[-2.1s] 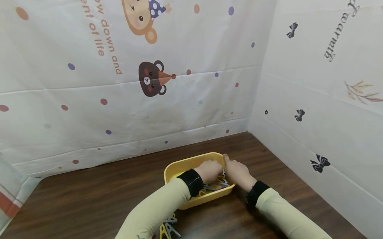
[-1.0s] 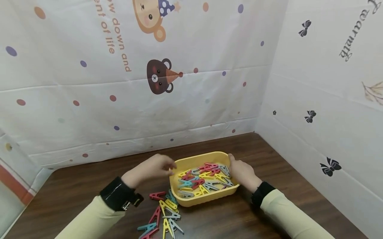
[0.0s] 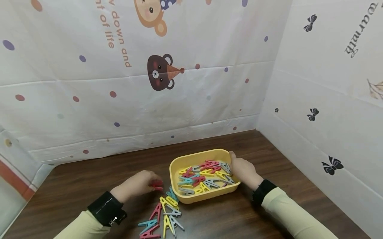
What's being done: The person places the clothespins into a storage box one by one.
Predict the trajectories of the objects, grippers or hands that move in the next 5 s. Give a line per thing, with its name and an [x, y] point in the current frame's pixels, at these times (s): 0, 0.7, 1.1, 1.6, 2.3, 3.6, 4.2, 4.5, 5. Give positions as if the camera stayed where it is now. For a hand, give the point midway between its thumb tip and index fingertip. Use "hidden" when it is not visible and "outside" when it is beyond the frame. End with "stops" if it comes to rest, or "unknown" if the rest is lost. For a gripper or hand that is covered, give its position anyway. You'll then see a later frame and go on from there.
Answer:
red clothespin: [157, 185] [188, 159] [213, 168] [216, 175] hidden hidden hidden hidden hidden
red clothespin: [156, 211] [156, 211] [156, 211] [156, 211] [156, 211] [156, 211] [156, 211] [158, 209] [157, 203]
left hand: [159, 190] [192, 165] [213, 174] [216, 176] [222, 177] [208, 163] [161, 202] [159, 212] [158, 209]

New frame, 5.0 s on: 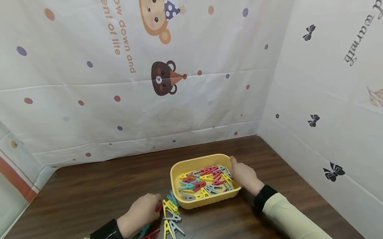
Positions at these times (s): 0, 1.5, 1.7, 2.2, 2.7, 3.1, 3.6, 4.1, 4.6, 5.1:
red clothespin: [159, 207] [209, 172] [209, 173] hidden hidden hidden hidden hidden hidden hidden
left hand: [159, 213] [209, 177] [208, 180] unknown

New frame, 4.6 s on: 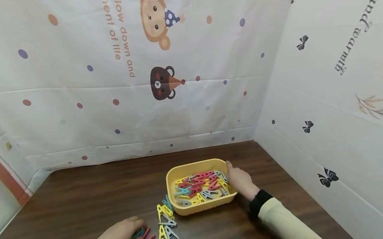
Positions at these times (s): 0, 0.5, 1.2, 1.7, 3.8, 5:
blue clothespin: [139, 233] [138, 234] [141, 201] [194, 171] [206, 178] [206, 178]
left hand: outside outside [146, 205] [197, 173] [158, 223] unknown

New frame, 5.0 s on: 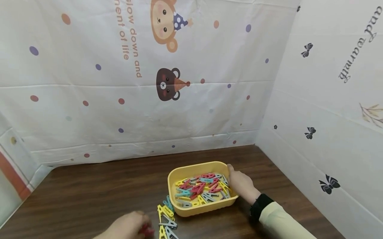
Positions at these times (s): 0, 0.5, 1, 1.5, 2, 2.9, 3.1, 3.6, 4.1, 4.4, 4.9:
red clothespin: hidden [165, 188] [194, 172] [204, 176] [210, 173] [210, 177] [210, 177] hidden hidden hidden hidden

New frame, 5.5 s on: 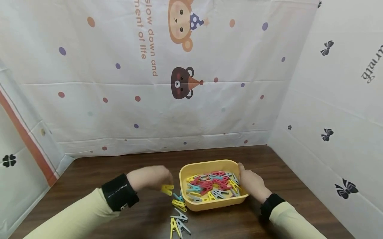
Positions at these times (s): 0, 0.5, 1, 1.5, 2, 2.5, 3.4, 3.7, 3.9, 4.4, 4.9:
yellow clothespin: [167, 189] [221, 150] [231, 170] [224, 175] stops
yellow clothespin: [174, 227] [174, 227] [174, 227] [174, 227] [174, 227] [174, 227] [175, 229] [175, 228] [174, 229] [172, 220] [204, 162]
left hand: [165, 191] [221, 153] [231, 171] [221, 176] [227, 171] [223, 173] [174, 234] [174, 233] [174, 235] [174, 226] [209, 166]

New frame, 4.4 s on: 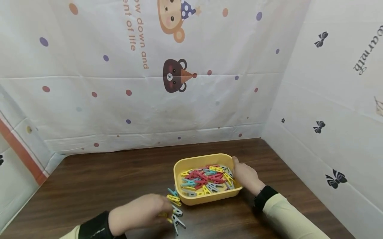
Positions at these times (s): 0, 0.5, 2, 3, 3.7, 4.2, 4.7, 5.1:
yellow clothespin: [167, 217] [198, 158] [218, 170] hidden hidden hidden hidden hidden
gray clothespin: [178, 222] [178, 222] [178, 222] [177, 223] [179, 228] [192, 170] [214, 168] hidden
left hand: [168, 223] [203, 162] [219, 174] [177, 227] [183, 233] [197, 179] [215, 173] [215, 182]

